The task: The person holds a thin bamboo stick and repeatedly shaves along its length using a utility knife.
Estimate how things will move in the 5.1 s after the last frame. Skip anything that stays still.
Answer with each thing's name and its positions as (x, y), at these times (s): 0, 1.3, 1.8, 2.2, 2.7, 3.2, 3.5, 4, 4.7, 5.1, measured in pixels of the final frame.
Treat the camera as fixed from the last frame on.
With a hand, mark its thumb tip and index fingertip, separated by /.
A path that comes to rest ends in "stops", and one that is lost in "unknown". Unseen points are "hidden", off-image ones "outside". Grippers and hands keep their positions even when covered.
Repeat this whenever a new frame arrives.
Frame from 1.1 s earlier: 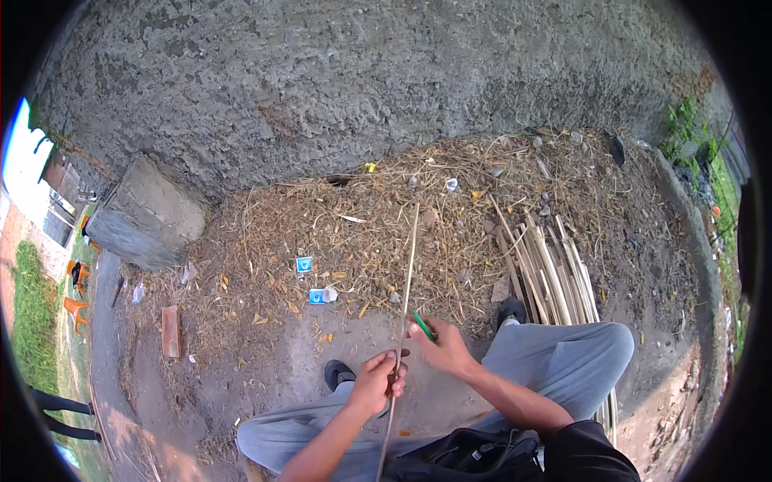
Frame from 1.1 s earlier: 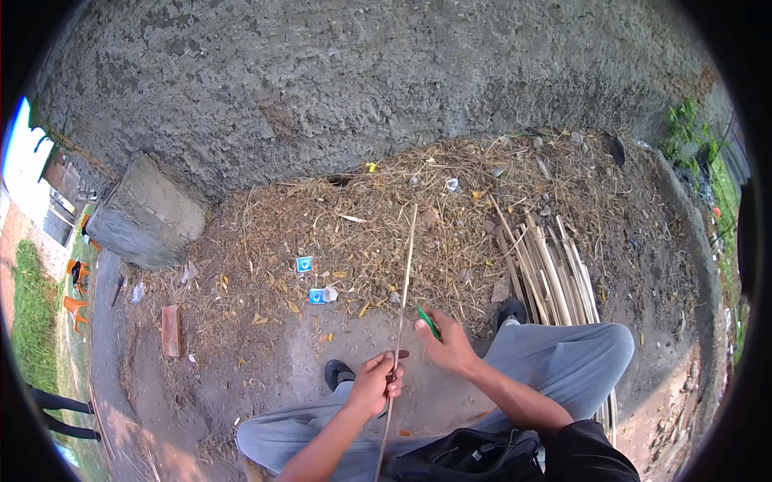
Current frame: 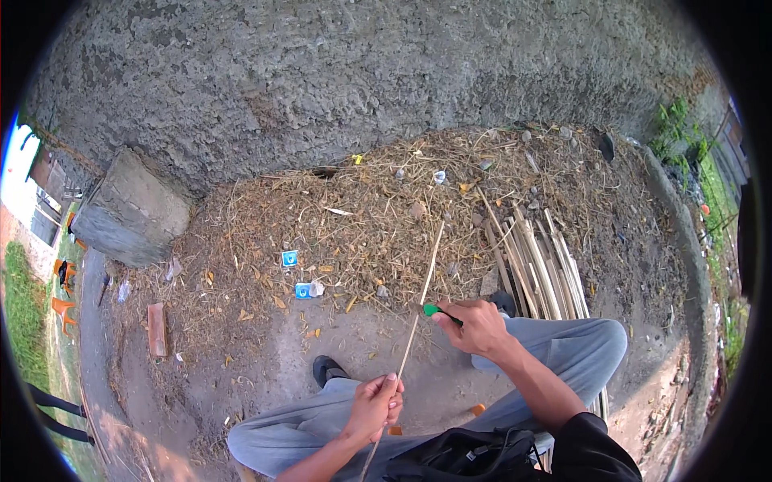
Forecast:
thin bamboo stick: (408, 348) (405, 346) (406, 347) (402, 351) (409, 344) (408, 356) (393, 346) (409, 353) (404, 369) (401, 379)
green utility knife: (439, 313) (438, 320) (434, 323) (431, 321) (432, 326) (447, 287) (496, 258) (467, 271) (454, 308) (442, 313)
left hand: (392, 376)/(401, 392) (389, 368)/(397, 386) (390, 368)/(401, 386) (392, 359)/(404, 376) (395, 373)/(402, 390) (394, 384)/(399, 403) (375, 384)/(380, 403) (385, 391)/(388, 409) (376, 422)/(381, 437) (382, 428)/(387, 446)
right hand: (438, 318)/(441, 308) (436, 324)/(437, 313) (432, 328)/(432, 314) (431, 328)/(431, 313) (429, 332)/(432, 317) (448, 289)/(452, 283) (496, 257)/(498, 258) (468, 273)/(465, 270) (451, 312)/(451, 303) (439, 315)/(443, 307)

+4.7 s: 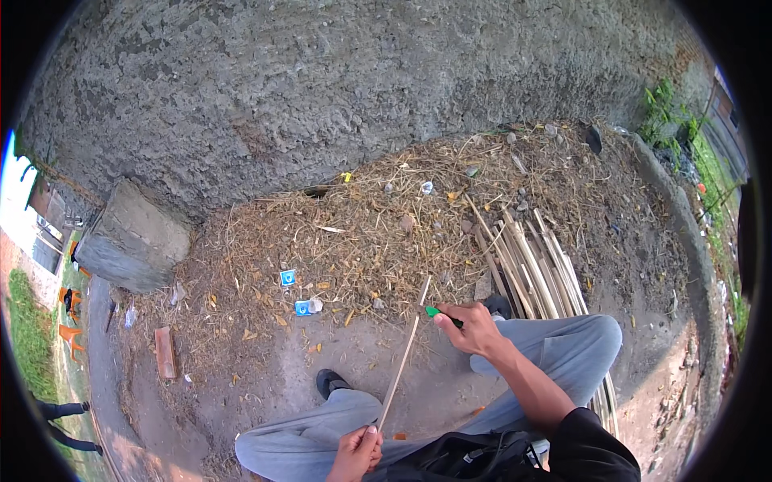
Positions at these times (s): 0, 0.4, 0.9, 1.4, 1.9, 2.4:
thin bamboo stick: (397, 376) (394, 386) (407, 390) (398, 384) (399, 383) (396, 375)
green utility knife: (440, 316) (430, 321) (473, 274) (448, 310) (448, 303) (432, 315)
left hand: (372, 427)/(379, 442) (379, 433)/(384, 450) (376, 447)/(382, 463) (368, 433)/(381, 449) (395, 380)/(402, 379) (393, 361)/(407, 369)
right hand: (437, 319)/(437, 311) (427, 323)/(431, 315) (469, 275)/(475, 280) (430, 303)/(420, 310) (421, 307)/(423, 311) (431, 318)/(429, 304)

